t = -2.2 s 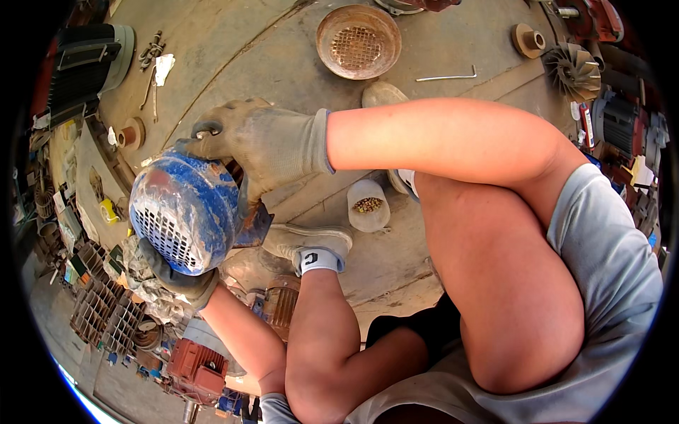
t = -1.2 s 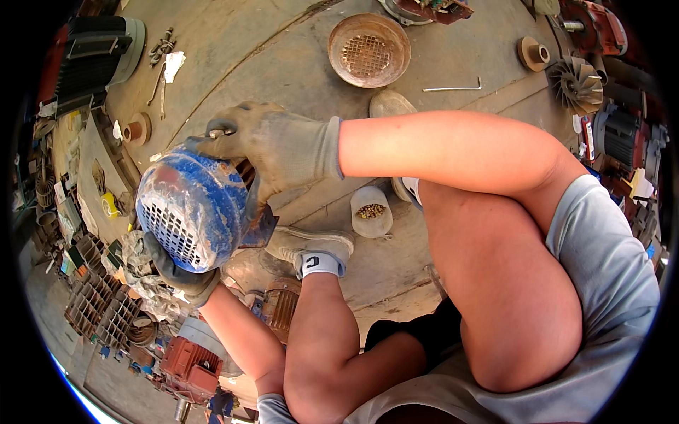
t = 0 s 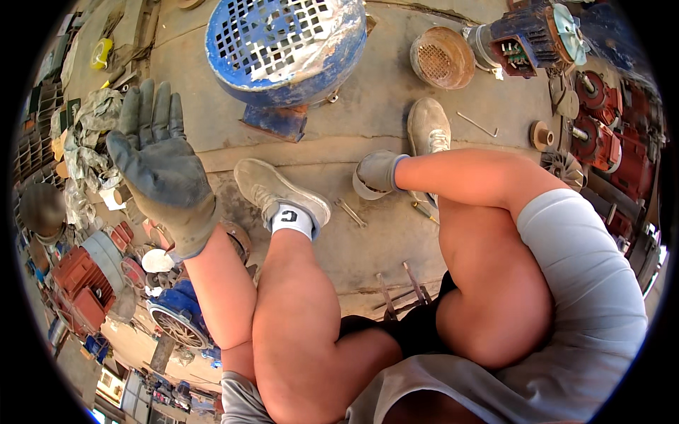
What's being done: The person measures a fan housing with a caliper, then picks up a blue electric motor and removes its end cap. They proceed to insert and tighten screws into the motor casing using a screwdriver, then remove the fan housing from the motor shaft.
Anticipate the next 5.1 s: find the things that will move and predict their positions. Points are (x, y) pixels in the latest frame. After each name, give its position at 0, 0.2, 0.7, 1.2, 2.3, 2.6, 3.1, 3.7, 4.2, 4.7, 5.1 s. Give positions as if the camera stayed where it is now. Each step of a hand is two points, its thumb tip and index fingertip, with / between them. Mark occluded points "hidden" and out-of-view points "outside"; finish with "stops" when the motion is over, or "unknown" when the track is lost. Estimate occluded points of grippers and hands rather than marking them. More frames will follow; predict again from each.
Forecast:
blue electric motor with grille fan cover: (289, 48) (289, 48) (289, 48) (289, 48) (289, 48) (289, 48) (289, 48) (289, 48) (239, 73) stops
left hand: (111, 147)/(136, 92) (105, 154)/(129, 99) (131, 126)/(158, 82) (142, 108)/(172, 69) (139, 116)/(169, 71) (141, 115)/(163, 72) (303, 154)/(347, 164) (324, 145)/(330, 169) (180, 121)/(194, 103) (188, 119)/(205, 99) (188, 122)/(208, 110)
right hand: (373, 183)/(371, 179) (375, 177)/(369, 173) (374, 188)/(361, 188) (377, 187)/(365, 192) (375, 192)/(367, 195) (375, 193)/(368, 195) (387, 211)/(381, 199) (394, 88)/(389, 76) (362, 45)/(350, 32) (364, 44)/(352, 33) (361, 45)/(356, 30)

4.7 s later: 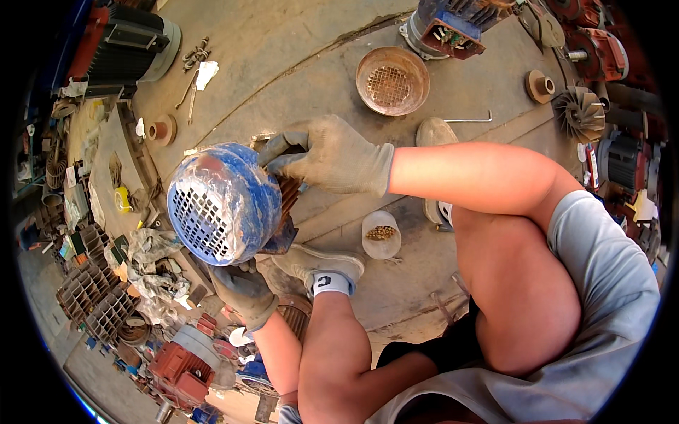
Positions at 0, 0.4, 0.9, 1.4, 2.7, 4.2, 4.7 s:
blue electric motor with grille fan cover: (230, 204) (231, 204) (234, 200) (233, 201) (239, 195) (257, 180) (250, 187)
left hand: (209, 262)/(213, 240) (210, 263)/(219, 248) (212, 260)/(220, 249) (214, 260)/(220, 250) (211, 259)/(222, 250) (245, 221)/(243, 207) (258, 217)/(255, 199)
right hand: (277, 172)/(266, 165) (277, 173)/(269, 156) (276, 164)/(281, 153) (266, 161)/(285, 164) (276, 151)/(291, 155) (277, 162)/(281, 151) (275, 137)/(272, 120)

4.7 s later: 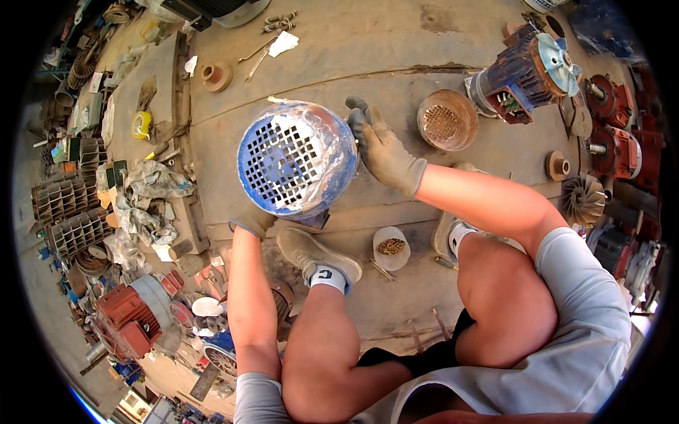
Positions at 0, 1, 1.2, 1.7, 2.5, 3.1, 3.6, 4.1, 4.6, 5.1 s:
blue electric motor with grille fan cover: (298, 160) (305, 158) (305, 158) (305, 158) (317, 147) (323, 147) (315, 148) (323, 147) (319, 147) (325, 146)
small brass screw: hidden hidden (375, 239) hidden hidden hidden hidden hidden (359, 141) hidden
left hand: (282, 193)/(285, 175) (355, 236)/(370, 212) (363, 228)/(391, 210) (336, 239)/(324, 224) (322, 204)/(282, 172) (326, 195)/(251, 155) (315, 197)/(254, 151) (324, 195)/(270, 157) (327, 202)/(254, 153) (328, 203)/(264, 156)
right hand: (353, 124)/(349, 110) (391, 252)/(386, 221) (384, 251)/(385, 225) (395, 188)/(392, 182) (360, 85)/(368, 83) (382, 143)/(369, 135) (378, 144)/(363, 137) (372, 145)/(360, 135) (372, 149)/(363, 140) (368, 150)/(364, 138)

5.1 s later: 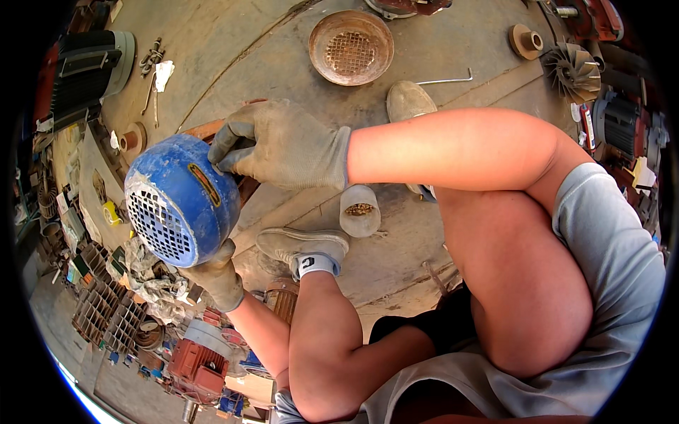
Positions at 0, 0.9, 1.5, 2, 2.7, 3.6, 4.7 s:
left hand: (229, 238)/(169, 219) (238, 233)/(160, 211) (237, 224)/(156, 217) (243, 235)/(159, 219) (243, 236)/(158, 217) (241, 233)/(159, 219) (198, 255)/(155, 222)
right hand: (231, 168)/(223, 156) (231, 168)/(234, 158) (245, 163)/(229, 142) (239, 164)/(235, 145) (226, 149)/(252, 176) (241, 158)/(239, 138) (236, 162)/(234, 143)

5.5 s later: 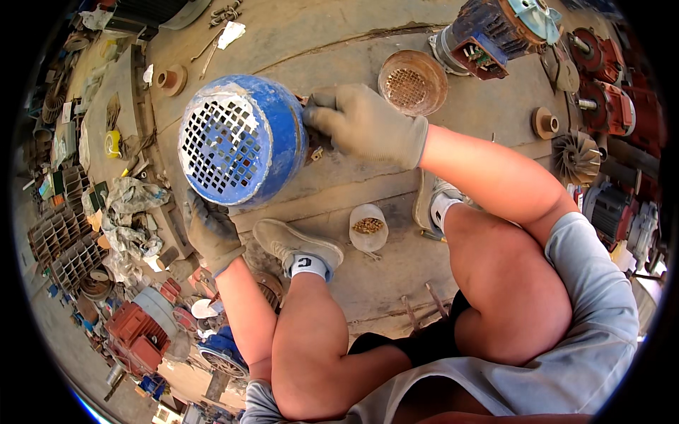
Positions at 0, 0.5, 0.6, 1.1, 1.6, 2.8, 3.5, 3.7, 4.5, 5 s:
blue electric motor with grille fan cover: (246, 141) (242, 144) (243, 144) (248, 146) (257, 128) (226, 182) stops
left hand: (197, 198)/(195, 181) (185, 131)/(200, 113) (192, 115)/(211, 100) (218, 82)/(250, 78) (218, 87)/(247, 78) (313, 269)/(335, 253) (269, 207)/(169, 219) (270, 206)/(172, 206) (257, 206)/(185, 192) (255, 207)/(187, 193)
right hand: (314, 124)/(321, 123) (306, 121)/(317, 141) (306, 129)/(320, 143) (311, 121)/(318, 132) (317, 108)/(318, 118) (325, 283)/(316, 273) (316, 198)/(314, 181) (279, 170)/(283, 149) (274, 205)/(273, 189) (269, 213)/(270, 188)

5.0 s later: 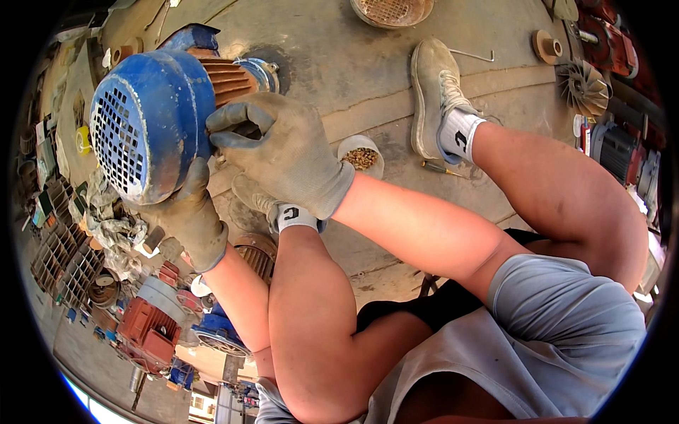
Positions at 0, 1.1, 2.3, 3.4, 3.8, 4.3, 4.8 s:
blue electric motor with grille fan cover: (164, 121) (163, 121) (55, 252) (160, 109) stops
right hand: (223, 149)/(221, 117) (228, 137)/(230, 118) (238, 107)/(244, 102) (245, 132)/(246, 110) (237, 134)/(242, 121) (240, 135)/(239, 109) (234, 131)/(245, 118)

